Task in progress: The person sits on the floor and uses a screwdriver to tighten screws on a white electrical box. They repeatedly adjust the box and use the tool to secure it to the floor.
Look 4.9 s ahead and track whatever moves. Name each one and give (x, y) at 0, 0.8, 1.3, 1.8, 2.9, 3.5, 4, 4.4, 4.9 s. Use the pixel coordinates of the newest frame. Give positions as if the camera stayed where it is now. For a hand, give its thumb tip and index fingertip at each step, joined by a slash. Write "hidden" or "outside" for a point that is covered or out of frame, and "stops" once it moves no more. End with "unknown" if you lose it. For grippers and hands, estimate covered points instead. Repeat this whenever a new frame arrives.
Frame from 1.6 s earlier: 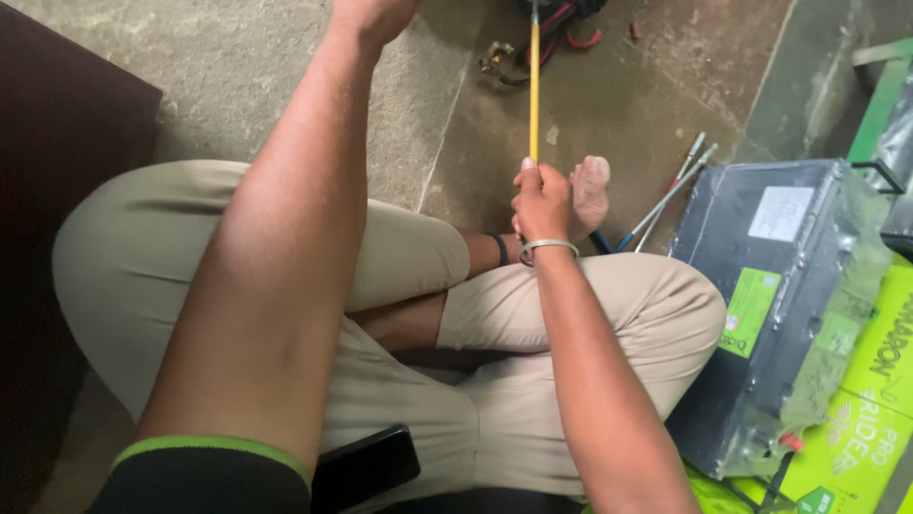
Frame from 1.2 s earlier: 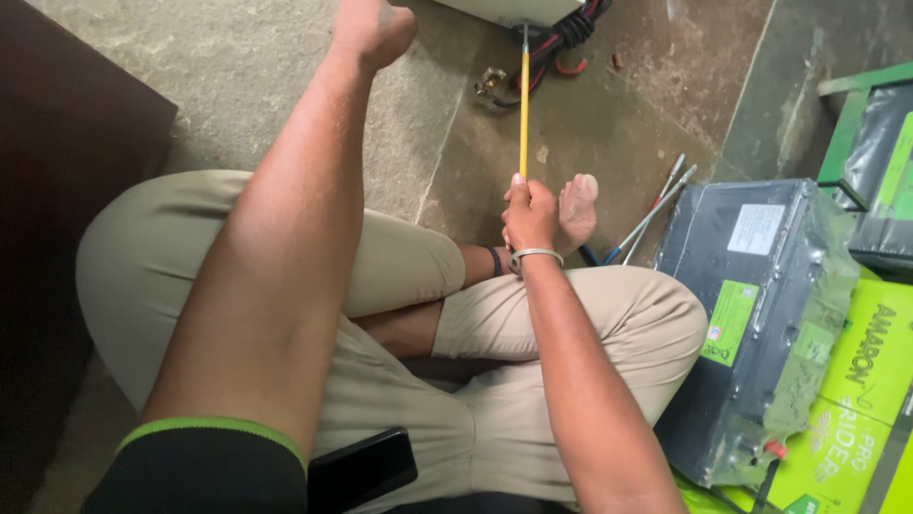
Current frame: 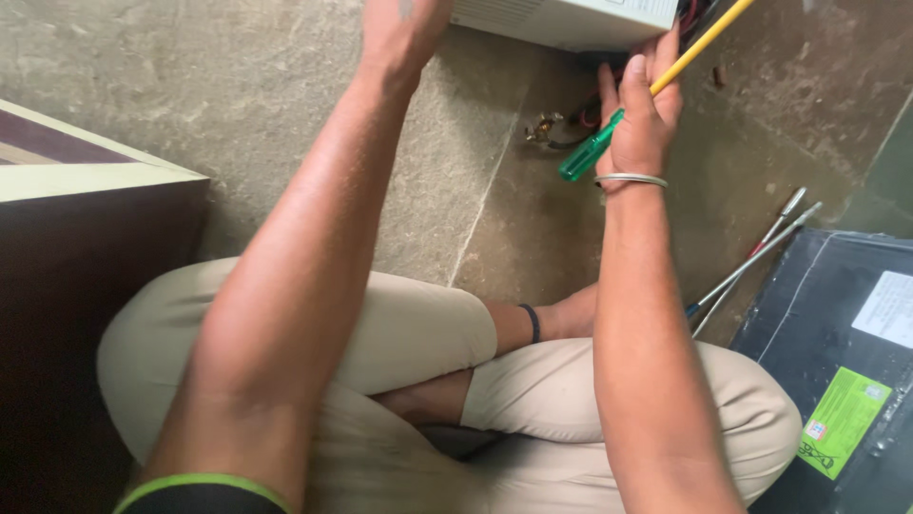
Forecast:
yellow screwdriver with green handle: (673, 71) (663, 108) (651, 213) (585, 224) (490, 196) (488, 196) (488, 198) (490, 198) (486, 219)
white electrical box with cables: (564, 20) (564, 22) (554, 49) stops
left hand: outside (477, 13)/outside outside/(360, 491) outside (490, 158)/(479, 141) (487, 157)/(478, 144) (497, 179)/(481, 190) (491, 176)/(476, 175) (499, 181)/(490, 195)
right hand: (638, 64)/(672, 19) (605, 128)/(601, 106) (615, 239)/(597, 227) (557, 255)/(543, 244) (484, 238)/(476, 246) (484, 237)/(475, 245) (481, 238)/(478, 240) (478, 277)/(477, 266) (474, 275)/(480, 262)

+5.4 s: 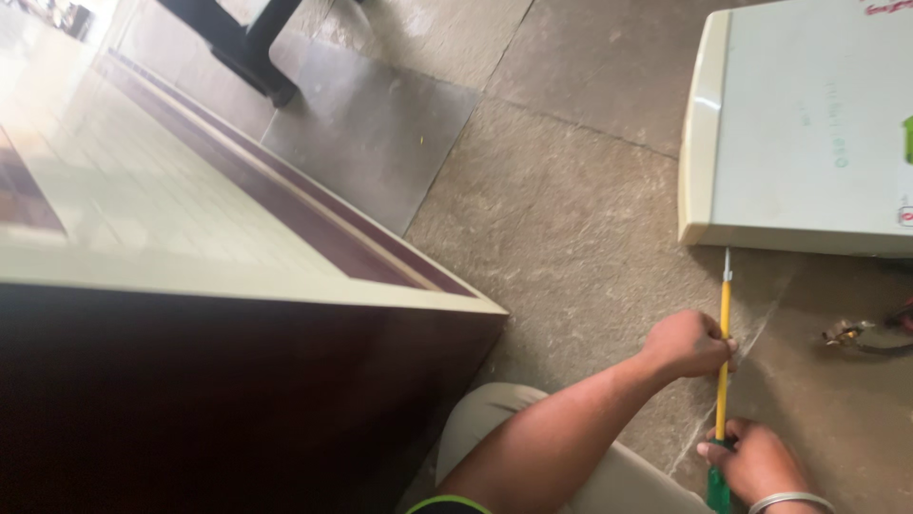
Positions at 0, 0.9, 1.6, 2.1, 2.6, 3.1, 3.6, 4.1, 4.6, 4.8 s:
yellow screwdriver with green handle: (723, 380) (722, 370) (722, 368) (712, 364) (714, 366) (731, 381) (730, 372) (734, 376) (740, 375) (746, 372)
left hand: (735, 346)/(725, 356) (723, 332)/(714, 327) (740, 336)/(703, 329) (717, 332)/(708, 324) (728, 323)/(726, 328) (737, 324)/(733, 334) (740, 303)/(734, 303) (740, 279)/(729, 278) (734, 264)/(736, 266) (738, 278)/(727, 287)
right hand: (702, 448)/(716, 440) (712, 441)/(725, 443) (707, 439)/(727, 435) (704, 444)/(715, 434) (714, 412)/(720, 425) (715, 411)/(710, 411) (725, 400)/(725, 402) (719, 396)/(732, 399) (734, 394)/(743, 395) (737, 388)/(744, 386)

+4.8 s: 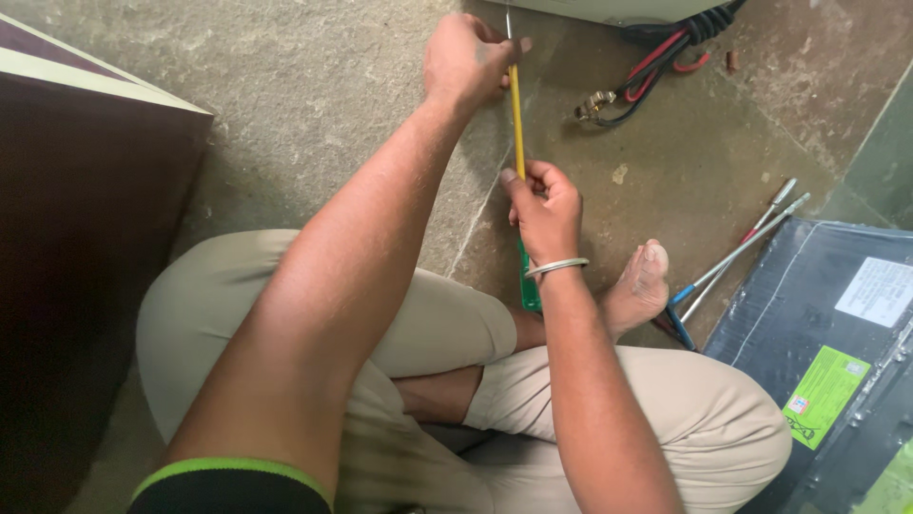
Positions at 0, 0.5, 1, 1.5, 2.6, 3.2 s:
yellow screwdriver with green handle: (519, 154) (516, 156) (518, 167) (501, 168) (519, 245) (519, 245)
small metal screw: hidden hidden hidden hidden (617, 224) outside
left hand: (517, 44)/(503, 57) (516, 35)/(500, 52) outside/(515, 2) outside/(505, 16) (626, 226)/(599, 235) (553, 111)/(529, 85)
right hand: (508, 173)/(512, 169) (509, 170)/(510, 171) (503, 177)/(521, 171) (501, 210)/(515, 199) (630, 227)/(628, 214) outside

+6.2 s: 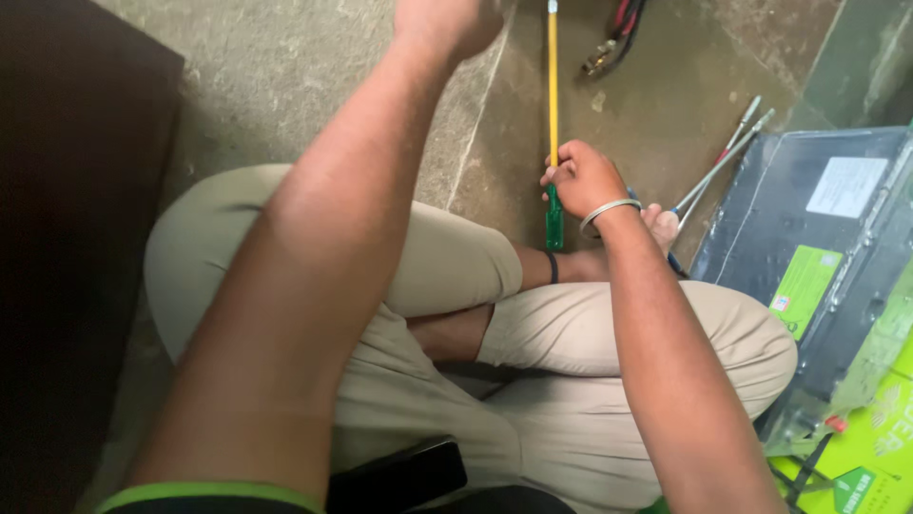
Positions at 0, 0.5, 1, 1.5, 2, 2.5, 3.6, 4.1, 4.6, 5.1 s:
yellow screwdriver with green handle: (553, 121) (554, 99) (560, 95) (556, 94) (556, 91) (555, 89) (556, 89) (556, 91) stops
left hand: (501, 23)/(491, 10) (563, 79)/(558, 64) (559, 63)/(557, 67) (565, 72)/(556, 70) (558, 66)/(556, 56) (564, 66)/(568, 40) (563, 71)/(550, 65) (575, 108)/(557, 103) stops
right hand: (548, 173)/(548, 167) (551, 156)/(545, 147) (556, 149)/(549, 139) (556, 149)/(549, 139) (558, 149)/(550, 139) (558, 151)/(550, 141) (558, 151)/(555, 139) (563, 176)/(549, 169) (558, 175)/(551, 171) (563, 137)/(558, 164)

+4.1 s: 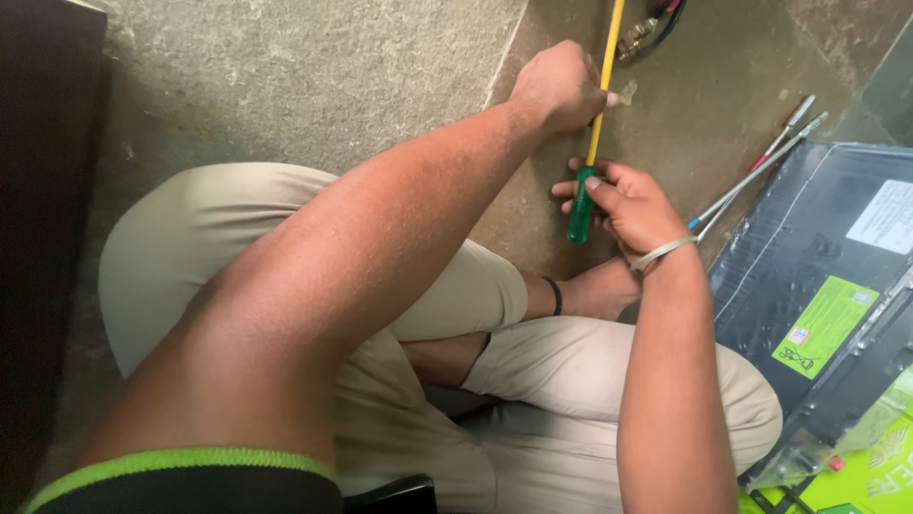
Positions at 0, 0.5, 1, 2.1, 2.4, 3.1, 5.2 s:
left hand: (611, 104)/(590, 92) (609, 98)/(592, 103) (614, 102)/(595, 97) (611, 83)/(591, 89) (614, 88)/(595, 80) (622, 75)/(595, 81) unknown
right hand: (588, 183)/(572, 171) (582, 180)/(574, 173) (592, 135)/(582, 163) (566, 174)/(569, 141) (577, 146)/(570, 153) (599, 117)/(593, 127) (596, 95)/(586, 98)

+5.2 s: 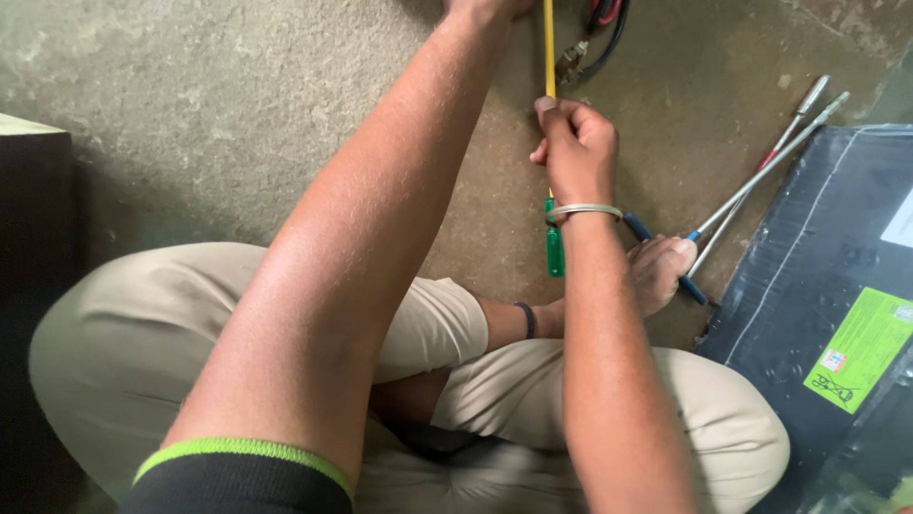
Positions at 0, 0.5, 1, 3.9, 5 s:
yellow screwdriver with green handle: (551, 114) (520, 156) (495, 153) (529, 130) (555, 182)
right hand: (542, 105)/(536, 108) (506, 168)/(529, 165) (517, 114)/(521, 106) (597, 167)/(609, 143) outside

